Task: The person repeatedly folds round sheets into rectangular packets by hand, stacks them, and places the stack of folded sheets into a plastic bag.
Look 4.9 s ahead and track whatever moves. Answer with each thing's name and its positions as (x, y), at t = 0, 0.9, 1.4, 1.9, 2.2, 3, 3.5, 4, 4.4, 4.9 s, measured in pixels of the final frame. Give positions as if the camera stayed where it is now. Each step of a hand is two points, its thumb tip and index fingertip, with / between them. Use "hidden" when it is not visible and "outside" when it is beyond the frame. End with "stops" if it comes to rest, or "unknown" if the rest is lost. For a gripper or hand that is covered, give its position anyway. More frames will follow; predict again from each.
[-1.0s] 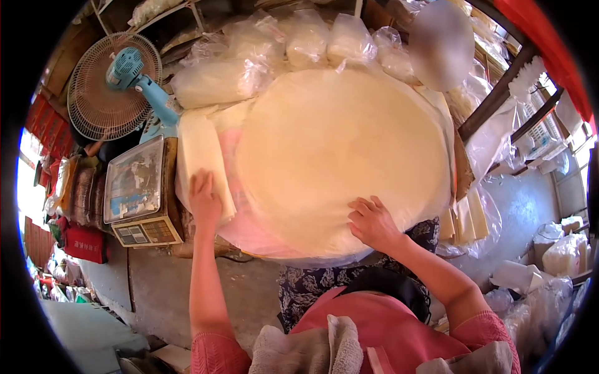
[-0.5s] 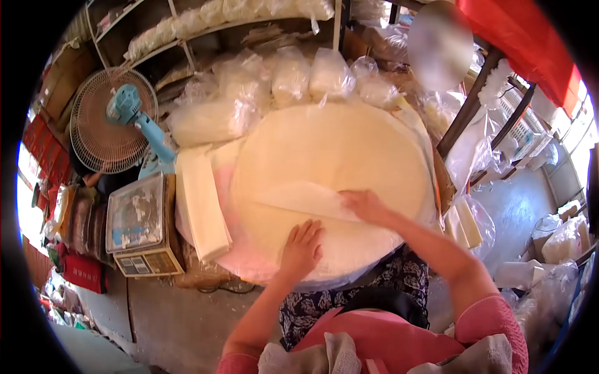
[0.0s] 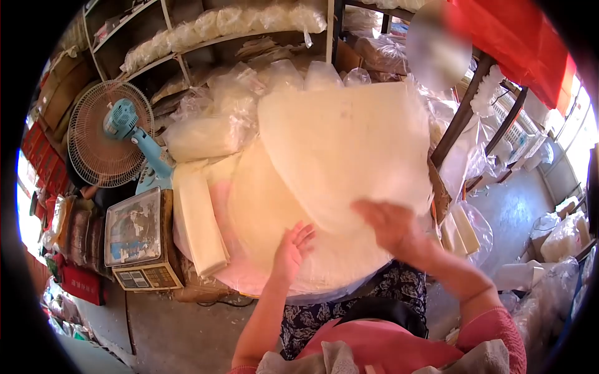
thin round pale dough sheet: (346, 150) (335, 213) (347, 191) (356, 189) (396, 138) (325, 220) (310, 213) (304, 220) (307, 212) (314, 222)
left hand: (292, 232)/(306, 227) (230, 238)/(227, 231) (317, 212)/(308, 186) (362, 257)/(376, 233) (354, 171)/(344, 159) (356, 274)/(354, 250) (328, 267)/(328, 267) (313, 267)/(297, 234) (305, 259)/(311, 254) (329, 261)/(334, 256)
right hand: (373, 220)/(357, 204) (410, 286)/(401, 283) (422, 224)/(420, 226) (425, 231)/(421, 223) (439, 219)/(431, 215) (406, 239)/(398, 232) (330, 237)/(331, 214) (357, 206)/(368, 190) (329, 234)/(331, 205) (340, 230)/(351, 210)

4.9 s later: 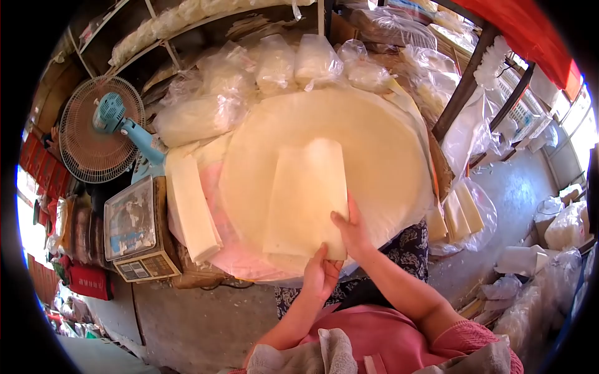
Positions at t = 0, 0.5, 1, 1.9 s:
thin round pale dough sheet: (307, 201) (316, 217) (309, 203) (185, 198)
left hand: (323, 243)/(329, 237) (309, 249)/(314, 236) (306, 198)/(300, 186) (188, 224)/(169, 205)
right hand: (334, 210)/(346, 187) (350, 249)/(335, 231) (354, 200)/(363, 183) (333, 251)/(327, 236)

